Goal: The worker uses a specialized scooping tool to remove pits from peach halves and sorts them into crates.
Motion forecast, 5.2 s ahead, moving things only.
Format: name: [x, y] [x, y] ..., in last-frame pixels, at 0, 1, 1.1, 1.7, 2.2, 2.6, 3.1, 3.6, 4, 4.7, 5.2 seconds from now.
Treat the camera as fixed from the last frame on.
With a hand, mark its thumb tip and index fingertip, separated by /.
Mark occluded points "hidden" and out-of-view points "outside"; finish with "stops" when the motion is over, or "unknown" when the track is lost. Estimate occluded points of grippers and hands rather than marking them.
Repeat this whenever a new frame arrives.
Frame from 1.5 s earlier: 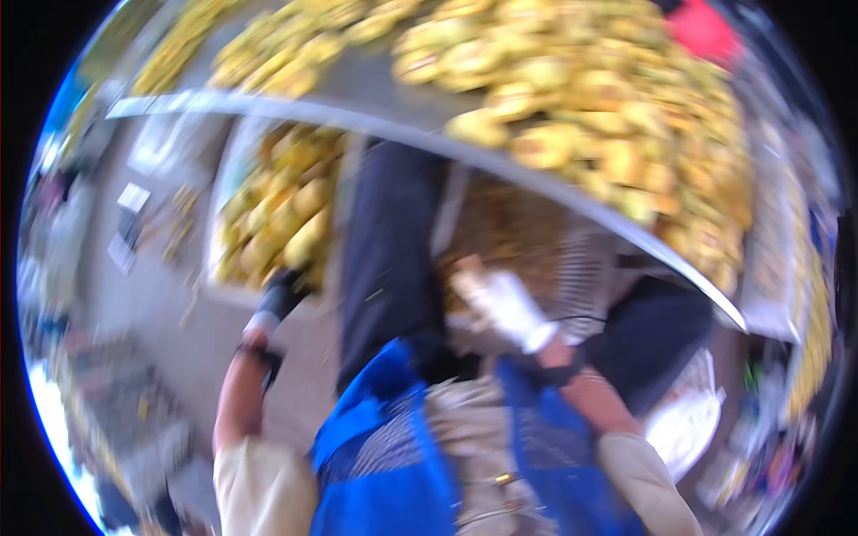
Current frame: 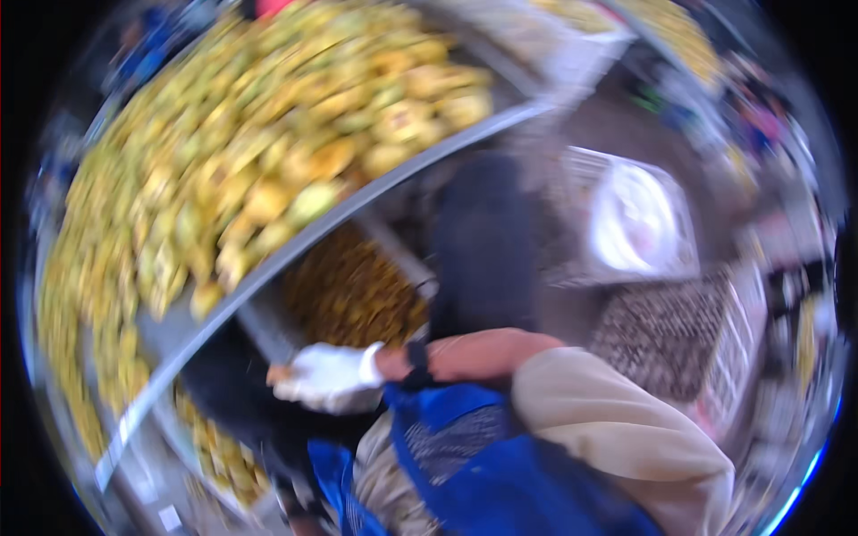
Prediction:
pitting tool with metal loop and wooden handle: [277, 375] [291, 341] [290, 343] [294, 351] [291, 348] [296, 363] stops
left hand: [286, 441]/[277, 439] [277, 460]/[271, 461] [280, 459]/[273, 462] [290, 441]/[286, 448] [265, 440]/[260, 446] [290, 462]/[269, 456] [254, 437]/[234, 437] [246, 461]/[230, 457] [279, 463]/[262, 455] [292, 477]/[274, 471] [291, 456]/[279, 458]
right hand: [282, 388]/[299, 399] [290, 352]/[312, 361] [290, 352]/[311, 361] [291, 361]/[313, 362] [293, 358]/[314, 362] [298, 373]/[320, 372] stops

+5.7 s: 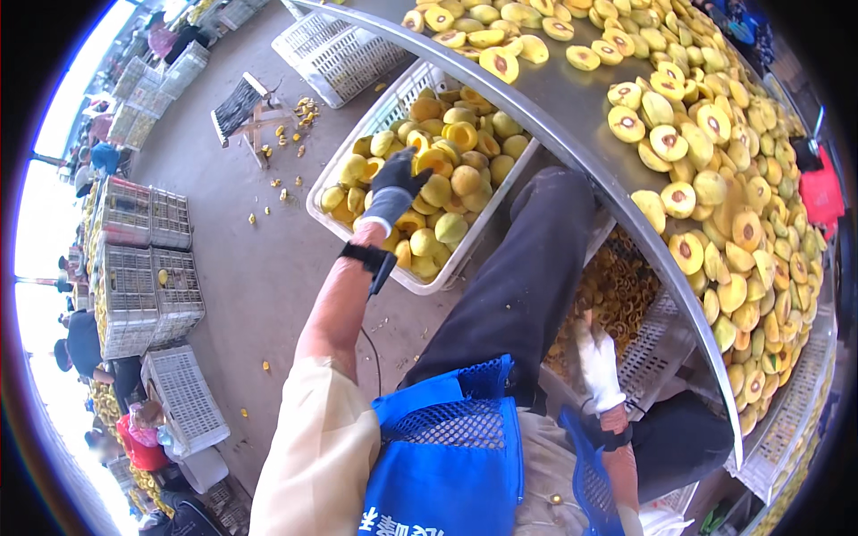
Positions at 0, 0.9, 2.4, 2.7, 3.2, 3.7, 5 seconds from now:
pitting tool with metal loop and wooden handle: [587, 318] [578, 317] [689, 276] [703, 271] [688, 274] [678, 275] [697, 287]
white plastic crate of pitted peach halves: [424, 172] [424, 172] [419, 176] [423, 170] [408, 171] [390, 173] [423, 186]
left hand: [431, 171]/[416, 150] [384, 206]/[374, 194] [369, 256]/[372, 247] [401, 216]/[406, 208] [519, 208]/[517, 195] [438, 214]/[437, 203] [358, 233]/[379, 233]
right hand: [580, 324]/[577, 339] [574, 321]/[568, 330] [675, 277]/[681, 284] [698, 282]/[694, 297] [670, 283]/[680, 288] [676, 294]/[676, 303] [686, 290]/[704, 276]

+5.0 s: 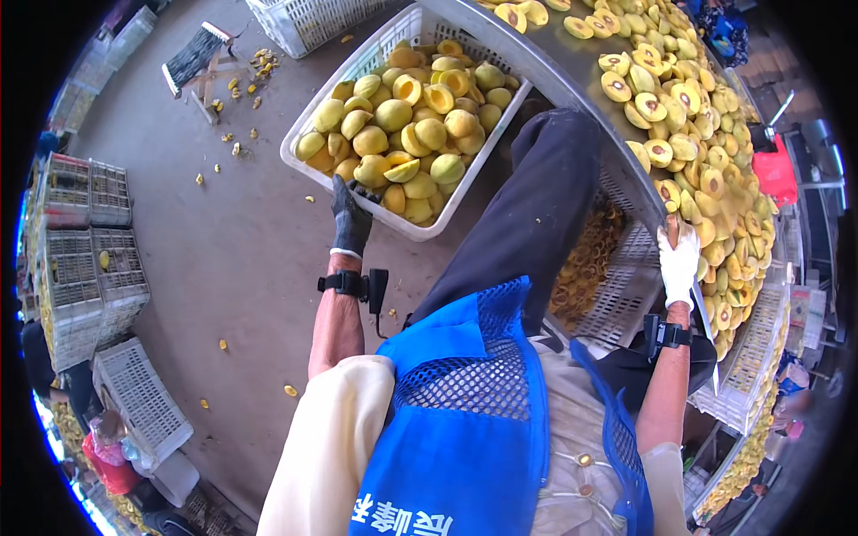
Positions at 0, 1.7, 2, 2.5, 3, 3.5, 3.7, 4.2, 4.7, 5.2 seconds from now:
pitting tool with metal loop and wooden handle: [672, 228] [673, 229] [672, 225] [670, 230] [663, 228] [666, 228] [667, 229] [668, 231] [664, 226] [652, 226]
white plastic crate of pitted peach halves: [406, 127] [377, 175] stops
left hand: [335, 176]/[354, 178] [358, 291]/[352, 263] [357, 304]/[351, 286] [363, 286]/[359, 285] [336, 265]/[330, 244] [344, 280]/[343, 273] [354, 290]/[345, 270] [365, 309]/[347, 277] [355, 303]/[338, 274] [349, 274]/[328, 256]

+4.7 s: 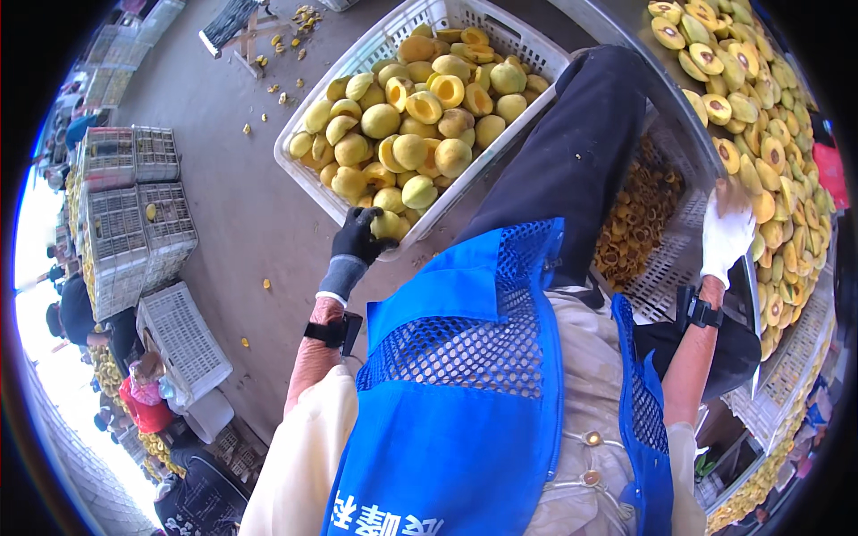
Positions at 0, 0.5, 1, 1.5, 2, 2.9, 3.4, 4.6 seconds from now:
pitting tool with metal loop and wooden handle: [723, 196] [710, 192] [759, 186] [750, 180] [770, 221] [733, 214] [722, 222] [705, 225]
yellow peach half: hidden [723, 157] [723, 157] [726, 159] [705, 163] [705, 175] [705, 185] [689, 189]
left hand: [393, 244]/[379, 215] [392, 216]/[371, 198] [441, 99]/[444, 85] [736, 163]/[737, 156] [715, 194]/[724, 157] [733, 197]/[736, 164] [737, 207]/[735, 172] [720, 211]/[728, 175]
right hand: [718, 190]/[737, 182] [708, 199]/[727, 187] [752, 193]/[758, 190] [745, 186]/[756, 183] [759, 222]/[753, 208] [729, 233]/[728, 237] [717, 236]/[712, 239] [705, 243]/[694, 242]

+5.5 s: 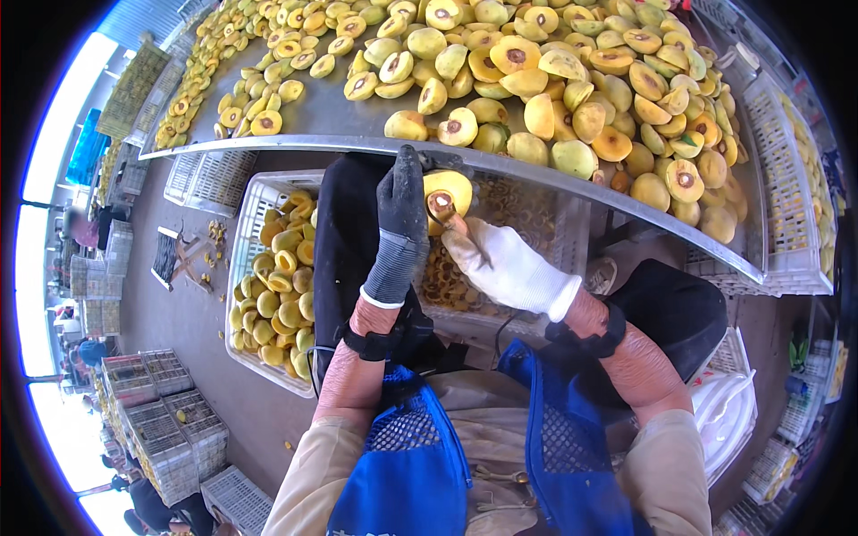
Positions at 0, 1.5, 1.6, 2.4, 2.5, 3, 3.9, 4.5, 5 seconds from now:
pitting tool with metal loop and wooden handle: [453, 221] [446, 233] [445, 233] [448, 241] [448, 234] [451, 245] [451, 246] [447, 258] [453, 224]
yellow peach half: [445, 197] [437, 200] [436, 200] [440, 208] [437, 203] [446, 217] [445, 222] [439, 238] [445, 209]
left hand: [458, 199]/[424, 148] [408, 172]/[399, 152] [411, 176]/[397, 151] [390, 180]/[406, 155] [373, 168]/[424, 148] [412, 172]/[429, 159] [410, 166]/[444, 173] [438, 194]/[453, 195] [410, 170]/[434, 158]
right hand: [450, 243]/[463, 244] [442, 247]/[447, 279] [442, 248]/[448, 281] [449, 252]/[455, 296] [462, 239]/[461, 294] [448, 258]/[462, 295] [448, 256]/[459, 299] [442, 264]/[460, 300] [465, 223]/[459, 274]

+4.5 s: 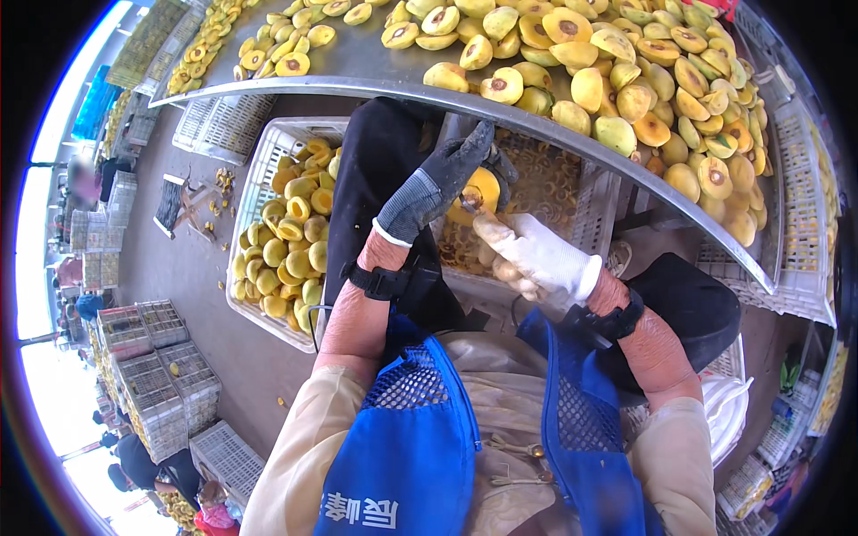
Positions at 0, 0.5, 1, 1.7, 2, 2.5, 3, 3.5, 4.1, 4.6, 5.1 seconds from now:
pitting tool with metal loop and wooden handle: [484, 214] [498, 179] [483, 204] [497, 199] [496, 192] [521, 149] [539, 134] [546, 144] [542, 159] [525, 151] [518, 159]
yellow peach half: [476, 194] [485, 165] [483, 169] hidden hidden hidden hidden hidden hidden hidden hidden
blemished yellow peach half: [446, 78] [446, 78] [446, 78] [446, 78] [450, 74] [458, 47] [490, 86] [549, 128] [541, 142] [504, 122] [508, 137]
left hand: [482, 148]/[493, 153] [455, 119]/[479, 112] [497, 148]/[473, 104] [323, 76]/[312, 68] [459, 87]/[427, 69] [449, 68]/[435, 38] [416, 101]/[445, 83] [527, 146]/[511, 80] [509, 179]/[519, 87] [502, 143]/[474, 87] [508, 146]/[487, 101]
right hand: [481, 219]/[491, 260] [510, 180]/[497, 232] [481, 223]/[470, 241] [498, 214]/[509, 193] [496, 207]/[507, 187] [518, 173]/[518, 172] [546, 158]/[526, 152] [546, 163]/[517, 164] [532, 182]/[514, 175] [522, 177]/[513, 166] [517, 180]/[517, 184]

